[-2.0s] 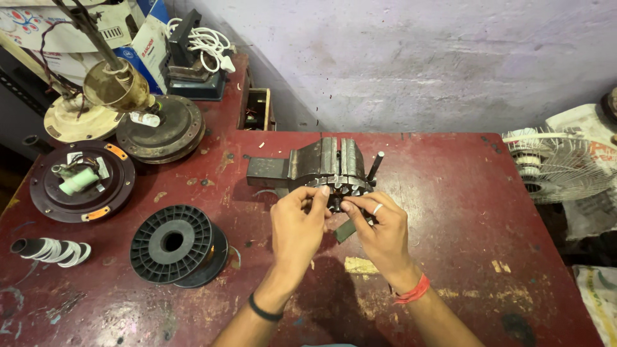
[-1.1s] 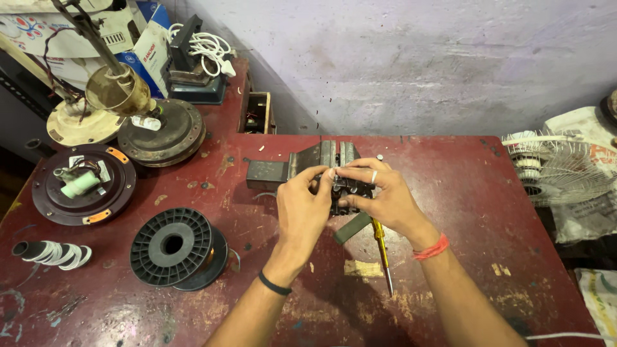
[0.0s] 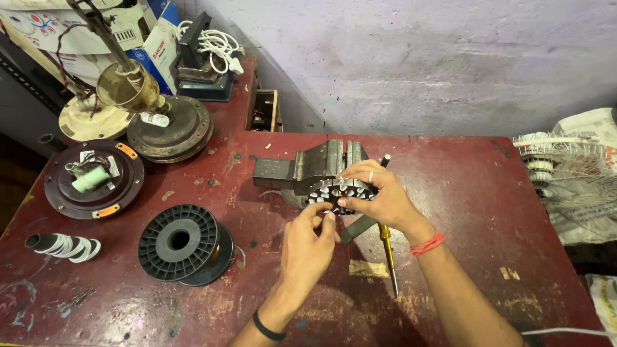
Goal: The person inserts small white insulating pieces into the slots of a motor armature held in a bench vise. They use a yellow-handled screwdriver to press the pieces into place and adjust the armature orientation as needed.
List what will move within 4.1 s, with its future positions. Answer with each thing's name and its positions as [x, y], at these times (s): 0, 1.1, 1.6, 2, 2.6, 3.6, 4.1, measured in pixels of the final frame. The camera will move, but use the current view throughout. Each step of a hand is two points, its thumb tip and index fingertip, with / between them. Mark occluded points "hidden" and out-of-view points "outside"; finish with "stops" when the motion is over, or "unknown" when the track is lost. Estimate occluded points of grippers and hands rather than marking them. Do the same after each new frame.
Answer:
yellow-handled screwdriver: [387, 246] [386, 241] [469, 211] [425, 186] [374, 171] [361, 164] [361, 149]
left hand: [331, 214]/[331, 210] [322, 270]/[329, 262] [300, 217]/[297, 181] [330, 205]/[340, 177] stops
right hand: [341, 206]/[341, 183] [389, 267]/[399, 262] [430, 239]/[428, 234] [370, 195]/[369, 189] [352, 193]/[347, 190] [340, 190]/[339, 186] [341, 181]/[343, 180]

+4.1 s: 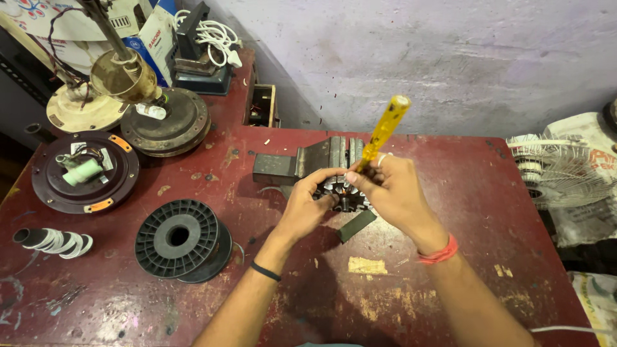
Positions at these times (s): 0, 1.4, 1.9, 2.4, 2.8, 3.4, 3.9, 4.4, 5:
yellow-handled screwdriver: [377, 142] [437, 207] [415, 236] [424, 236] stops
black spool of copper wire: [183, 241] [183, 241] [183, 241] [183, 241] [183, 241] [202, 223] [142, 227] [197, 237] [200, 239]
left hand: [333, 200]/[344, 175] [346, 179]/[348, 175] [321, 204]/[308, 192] [349, 284]/[344, 251] [265, 268]/[264, 211] [180, 217]/[169, 191] [179, 232]/[130, 195] [255, 237]/[232, 210] [351, 271]/[352, 271]
right hand: [351, 175]/[352, 174] [416, 221]/[416, 234] [412, 241]/[419, 239] [351, 219]/[345, 200] [346, 237]/[346, 227] [315, 304]/[322, 304] [377, 309]/[380, 304] outside/[350, 346] [379, 243]/[377, 220]

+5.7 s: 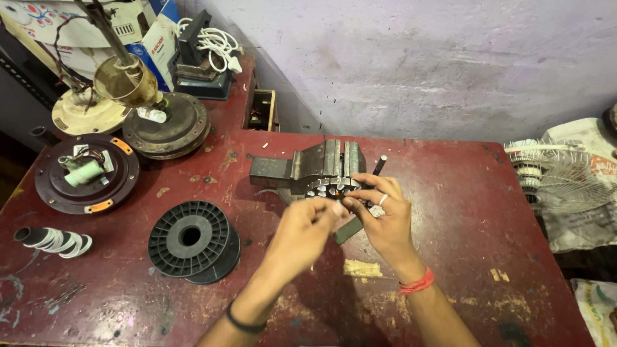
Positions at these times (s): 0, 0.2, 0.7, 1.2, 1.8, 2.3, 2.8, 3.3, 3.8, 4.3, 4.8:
thin copper wire strand: hidden hidden hidden hidden hidden hidden hidden hidden [329, 248] [335, 268] hidden
left hand: [339, 207]/[345, 217] [335, 187]/[341, 202] [332, 193]/[337, 209] [330, 204]/[335, 222] [327, 227]/[335, 226] [318, 236]/[328, 236] [312, 250]/[323, 249] [313, 257]/[327, 259] [317, 282]/[329, 281] [310, 325]/[331, 324] [313, 211]/[324, 210]
right hand: [347, 202]/[348, 193] [349, 196]/[356, 184] [341, 192]/[346, 166] [340, 200]/[343, 177] [339, 205]/[345, 179] [338, 204]/[343, 182] [339, 207]/[345, 183] [340, 199]/[348, 180] [338, 197]/[349, 178] [340, 218]/[336, 206] [319, 308]/[310, 306]

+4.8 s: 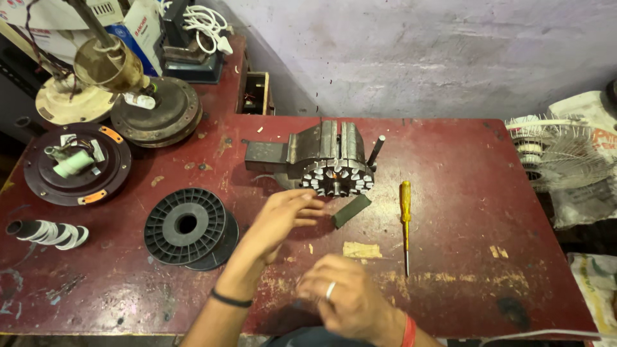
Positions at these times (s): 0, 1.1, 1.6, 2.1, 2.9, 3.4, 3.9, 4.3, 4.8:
yellow-handled screwdriver: [406, 224] [399, 213] [434, 128] [367, 139] [360, 138] [370, 148] [386, 143] [403, 136] [418, 219]
thin copper wire strand: hidden hidden hidden hidden hidden hidden [355, 259] [357, 258] [367, 256]
left hand: [308, 195]/[319, 194] [315, 242]/[331, 241] [312, 240]/[326, 242] [309, 247]/[323, 249] [311, 249]/[325, 253] [311, 249]/[324, 251] [317, 266]/[333, 264] [321, 269]/[334, 266] [340, 265]/[350, 265]
right hand: [315, 292]/[306, 291] [405, 221]/[406, 214] [398, 148]/[406, 128] [351, 153]/[362, 145] [349, 159]/[349, 153] [356, 166]/[353, 160] [371, 163]/[371, 156] [385, 153]/[388, 144] [419, 221]/[423, 219]

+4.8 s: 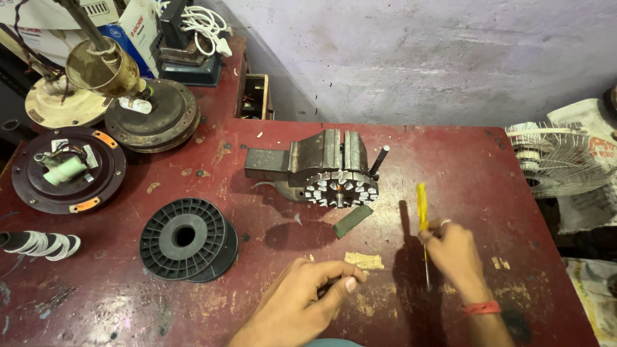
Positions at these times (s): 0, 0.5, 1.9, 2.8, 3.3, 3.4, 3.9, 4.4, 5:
yellow-handled screwdriver: [424, 229] hidden hidden [422, 250] stops
thin copper wire strand: [378, 272] hidden hidden hidden hidden hidden [343, 238] [346, 257] hidden
left hand: [350, 282]/[360, 281] [377, 294]/[376, 287] [326, 183]/[335, 201] [330, 220]/[347, 222] [320, 226]/[334, 224] [320, 228]/[335, 225] [314, 254]/[330, 250] [327, 306]/[344, 303] [332, 199]/[322, 160]
right hand: [423, 230]/[428, 228] [372, 229]/[373, 207] [342, 192]/[340, 163] [343, 205]/[344, 175] [354, 192]/[352, 174] [352, 193]/[351, 175] [356, 200]/[362, 172] [342, 215]/[337, 206] [342, 314]/[337, 303]

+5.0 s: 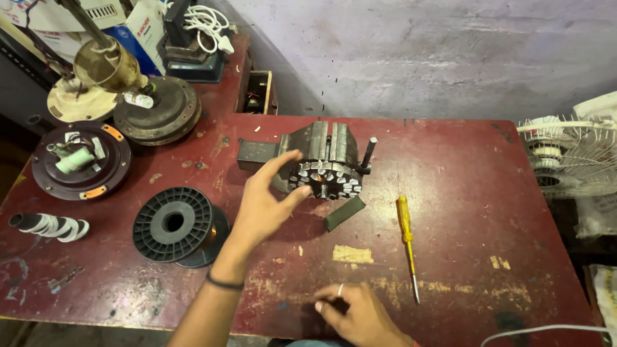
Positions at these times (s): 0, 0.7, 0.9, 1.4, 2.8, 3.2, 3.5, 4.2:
left hand: [306, 192]/[296, 153] [328, 191]/[330, 162] [329, 188]/[331, 162] [321, 179]/[326, 159] [308, 208]/[284, 200] [306, 230]/[297, 229] [308, 260]/[309, 259] [307, 184]/[296, 190]
right hand: [319, 306]/[316, 296] [363, 290]/[364, 286] [363, 288]/[366, 286] [362, 271]/[366, 267] [342, 192]/[340, 182] [347, 192]/[339, 182] [326, 217]/[312, 205] [332, 200]/[322, 174]

